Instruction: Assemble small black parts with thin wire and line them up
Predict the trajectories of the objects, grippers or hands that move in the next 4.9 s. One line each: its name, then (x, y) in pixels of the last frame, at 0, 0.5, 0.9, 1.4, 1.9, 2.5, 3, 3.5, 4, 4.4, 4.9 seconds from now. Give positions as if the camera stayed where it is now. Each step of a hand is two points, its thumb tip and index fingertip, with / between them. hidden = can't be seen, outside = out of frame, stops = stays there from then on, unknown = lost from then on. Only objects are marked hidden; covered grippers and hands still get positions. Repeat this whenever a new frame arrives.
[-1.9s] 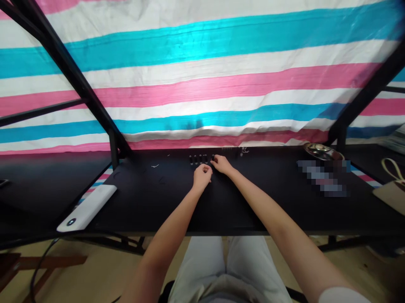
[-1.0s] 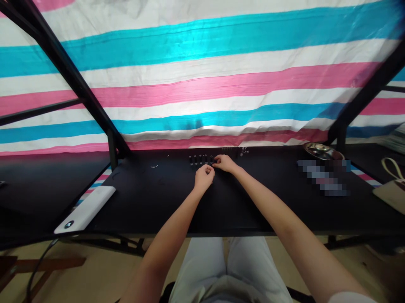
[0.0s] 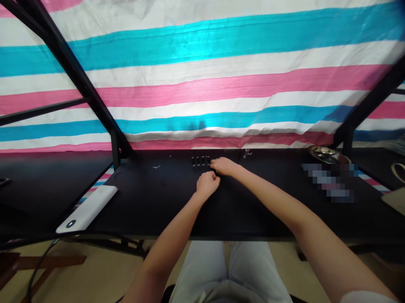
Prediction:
small black cylindrical part with silver ends: (221, 160) (220, 159) (215, 160) stops
small black cylindrical part with silver ends: hidden hidden hidden hidden hidden hidden (239, 155) (223, 165) (222, 166) (224, 163) (226, 166)
left hand: (216, 179)/(216, 182) (216, 178)/(216, 182) (217, 178)/(216, 182) (217, 177)/(216, 181) (217, 178)/(216, 182) (216, 178)/(217, 182) (217, 178)/(217, 182) (221, 172)/(221, 166) (223, 171)/(221, 167) (219, 166)/(218, 162) (224, 169)/(223, 166)
right hand: (216, 169)/(213, 169) (220, 161)/(219, 160) (216, 165)/(217, 164) (213, 165)/(216, 165) (227, 157)/(228, 155) (245, 151)/(246, 151) (239, 154)/(239, 153) (225, 166)/(225, 163) (229, 171)/(220, 166) (234, 165)/(227, 163) (233, 167)/(227, 163)

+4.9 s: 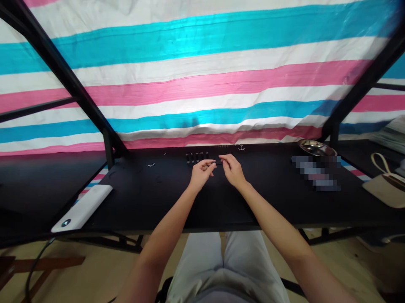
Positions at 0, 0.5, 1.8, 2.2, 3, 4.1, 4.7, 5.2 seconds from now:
left hand: (216, 165)/(215, 162) (220, 168)/(218, 166) (214, 166)/(212, 166) (206, 166)/(207, 168) (209, 167)/(210, 171) (220, 177)/(218, 168) stops
right hand: (224, 162)/(218, 158) (232, 159)/(222, 153) (218, 165)/(216, 163) (214, 158)/(215, 159) (216, 163)/(216, 159) (229, 170)/(227, 163) stops

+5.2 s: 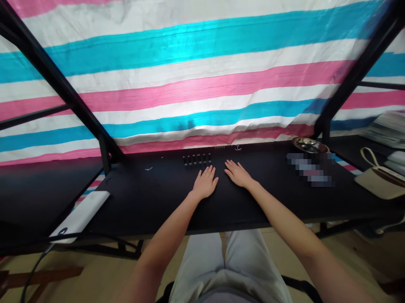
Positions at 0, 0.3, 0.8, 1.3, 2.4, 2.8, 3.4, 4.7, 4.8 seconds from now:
small black cylindrical part with silver ends: (209, 157) (209, 157) (209, 157) (209, 158) (212, 160) (212, 163) (215, 163) stops
left hand: (217, 178)/(215, 169) (217, 178)/(215, 169) (216, 178)/(216, 169) (216, 178)/(215, 169) (210, 166)/(210, 162) (211, 166)/(211, 163) (212, 167)/(211, 164) (209, 163)/(210, 172) (209, 163)/(210, 172)
right hand: (226, 170)/(224, 163) (226, 171)/(224, 163) (222, 167)/(220, 161) (208, 161)/(208, 156) (217, 163)/(214, 157) (219, 165)/(211, 159) (219, 160)/(222, 169) stops

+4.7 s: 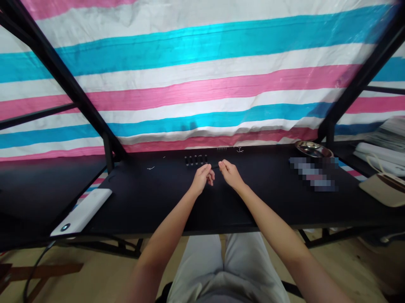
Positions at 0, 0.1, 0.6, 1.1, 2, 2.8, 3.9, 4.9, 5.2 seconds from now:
left hand: (211, 164)/(212, 173) (211, 164)/(211, 173) (214, 167)/(211, 167) (210, 165)/(213, 171) (211, 166)/(212, 173) (216, 170)/(216, 169) (215, 166)/(212, 164) stops
right hand: (220, 163)/(223, 172) (219, 164)/(223, 172) (222, 162)/(224, 170) (220, 163)/(223, 171) (220, 163)/(223, 171) (223, 160)/(226, 172) (219, 162)/(220, 172) (216, 166)/(214, 165) (215, 168)/(213, 166)

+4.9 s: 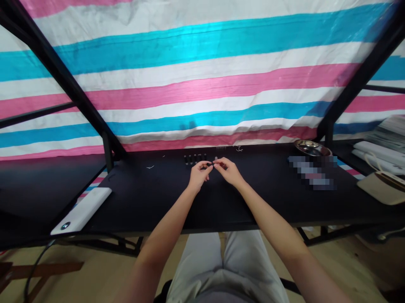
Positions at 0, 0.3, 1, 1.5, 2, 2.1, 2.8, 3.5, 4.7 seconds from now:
small black cylindrical part with silver ends: (205, 157) (205, 157) (205, 157) (205, 157) (205, 157) (205, 157) (205, 157) (205, 157) (214, 162)
small black cylindrical part with silver ends: (212, 163) (213, 164) (222, 158) (231, 151) (232, 151) (232, 151) (234, 151) hidden hidden
right hand: (215, 165)/(213, 164) (214, 167)/(212, 165) (221, 161)/(222, 161) (230, 152)/(230, 151) (231, 153)/(231, 151) (232, 153)/(232, 151) (234, 154)/(233, 153) (224, 155)/(225, 152) (218, 166)/(214, 161)

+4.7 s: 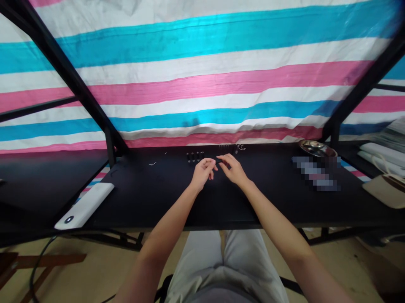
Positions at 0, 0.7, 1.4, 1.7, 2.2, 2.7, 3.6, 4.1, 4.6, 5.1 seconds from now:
small black cylindrical part with silver ends: (217, 161) (218, 163) (215, 159) (215, 161) (216, 163) (218, 164) (233, 153) stops
left hand: (215, 162)/(215, 163) (217, 167)/(216, 163) (213, 161)/(210, 159) (218, 166)/(215, 163) (218, 166)/(215, 164) (214, 164)/(213, 165) (218, 171)/(218, 171) stops
right hand: (221, 164)/(217, 159) (226, 159)/(227, 168) (236, 154)/(235, 163) (227, 159)/(227, 163) (219, 167)/(220, 169) (220, 166)/(220, 167) (234, 154)/(234, 154) (235, 154)/(235, 154) (237, 155)/(237, 155) (238, 156)/(237, 155)

